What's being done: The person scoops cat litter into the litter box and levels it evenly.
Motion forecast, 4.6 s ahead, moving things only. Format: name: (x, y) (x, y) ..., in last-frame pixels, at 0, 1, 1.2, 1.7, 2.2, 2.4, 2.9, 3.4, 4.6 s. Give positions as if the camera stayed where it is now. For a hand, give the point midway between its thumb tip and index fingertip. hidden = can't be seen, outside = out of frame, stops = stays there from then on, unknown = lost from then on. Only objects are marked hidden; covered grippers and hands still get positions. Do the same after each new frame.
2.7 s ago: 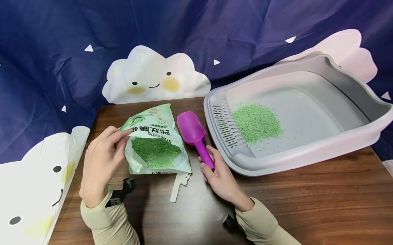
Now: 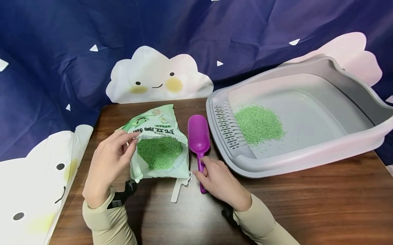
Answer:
left hand: (143, 138) (136, 173) (137, 180) (138, 181) (162, 172) (157, 172) (151, 174) (140, 173) (143, 168)
right hand: (202, 170) (199, 135) (200, 135) (197, 135) (202, 133) (201, 133) (195, 140) (191, 135) (192, 132)

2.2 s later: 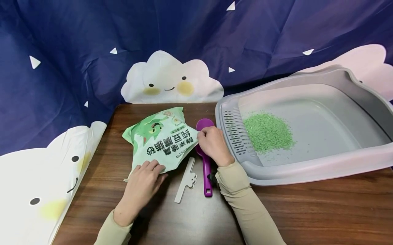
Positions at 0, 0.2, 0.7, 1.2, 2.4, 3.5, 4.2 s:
left hand: (168, 172) (164, 171) (159, 172) (148, 171) (151, 166) (151, 169) (150, 170)
right hand: (210, 137) (209, 136) (203, 143) (198, 138) (200, 135) (194, 168) (194, 182)

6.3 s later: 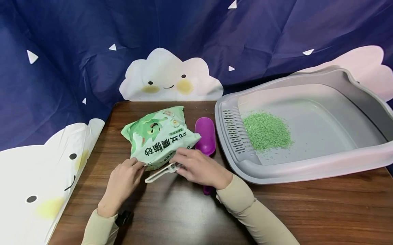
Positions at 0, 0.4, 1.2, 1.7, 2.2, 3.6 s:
white bag clip: (164, 171) (159, 159) (151, 164) (154, 163) (154, 161) hidden
right hand: (178, 167) (174, 157) (163, 162) (171, 158) (168, 156) unknown

